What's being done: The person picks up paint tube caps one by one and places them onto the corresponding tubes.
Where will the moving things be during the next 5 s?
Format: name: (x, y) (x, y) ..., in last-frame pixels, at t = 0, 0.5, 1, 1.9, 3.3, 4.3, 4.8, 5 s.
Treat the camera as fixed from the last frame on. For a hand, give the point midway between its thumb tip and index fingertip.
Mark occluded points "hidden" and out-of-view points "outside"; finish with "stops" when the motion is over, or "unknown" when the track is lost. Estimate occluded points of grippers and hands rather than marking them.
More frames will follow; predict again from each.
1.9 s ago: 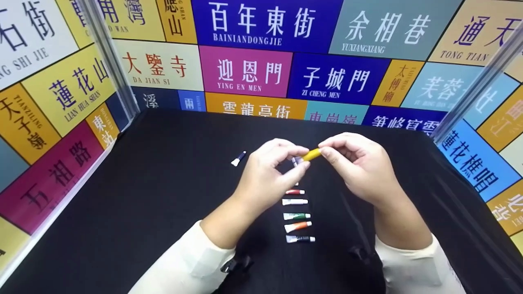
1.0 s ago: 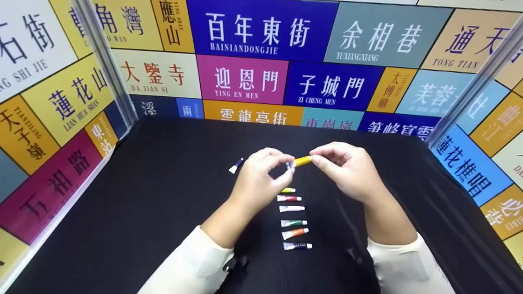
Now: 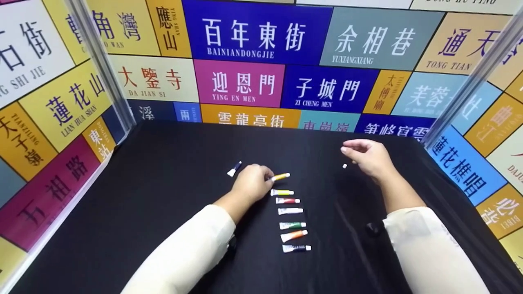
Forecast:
dark blue paint tube: (235, 168) (235, 168) (235, 168) hidden (234, 166) (267, 164) (285, 170) (288, 172)
small white cap: (344, 166) (344, 166) (344, 166) (343, 166) (332, 166) (330, 164) (330, 166) (330, 168)
left hand: (278, 175) (277, 180) (277, 179) (267, 168) (241, 164) (276, 160) (295, 166) (298, 169)
right hand: (347, 144) (349, 148) (350, 158) (349, 161) (335, 161) (334, 160) (334, 162) (336, 164)

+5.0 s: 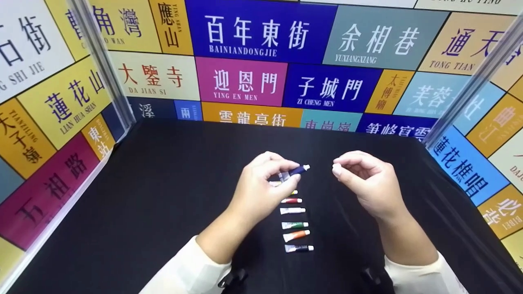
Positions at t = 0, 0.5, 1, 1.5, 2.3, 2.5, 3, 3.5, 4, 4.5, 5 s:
dark blue paint tube: (295, 171) (298, 179) (307, 193) (308, 195) (309, 198) (311, 200) (309, 195) stops
small white cap: (336, 167) (340, 177) (339, 193) (333, 193) (326, 195) (327, 196) (327, 191) (327, 194) (327, 192) (327, 194) (324, 190)
left hand: (303, 168) (306, 175) (315, 188) (317, 191) (320, 194) (322, 196) (319, 191) stops
right hand: (341, 164) (344, 176) (343, 190) (339, 192) (333, 195) (333, 196) (337, 186) (331, 191) (335, 184) (330, 191) (329, 189)

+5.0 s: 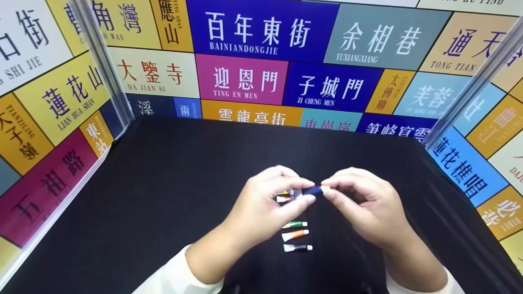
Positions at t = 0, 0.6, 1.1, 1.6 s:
dark blue paint tube: (310, 192) (298, 169) (286, 163) (277, 174)
small white cap: (324, 189) (312, 166) (297, 160) (285, 174)
left hand: (318, 189) (299, 168) (289, 162) (277, 170)
right hand: (329, 188) (339, 171) stops

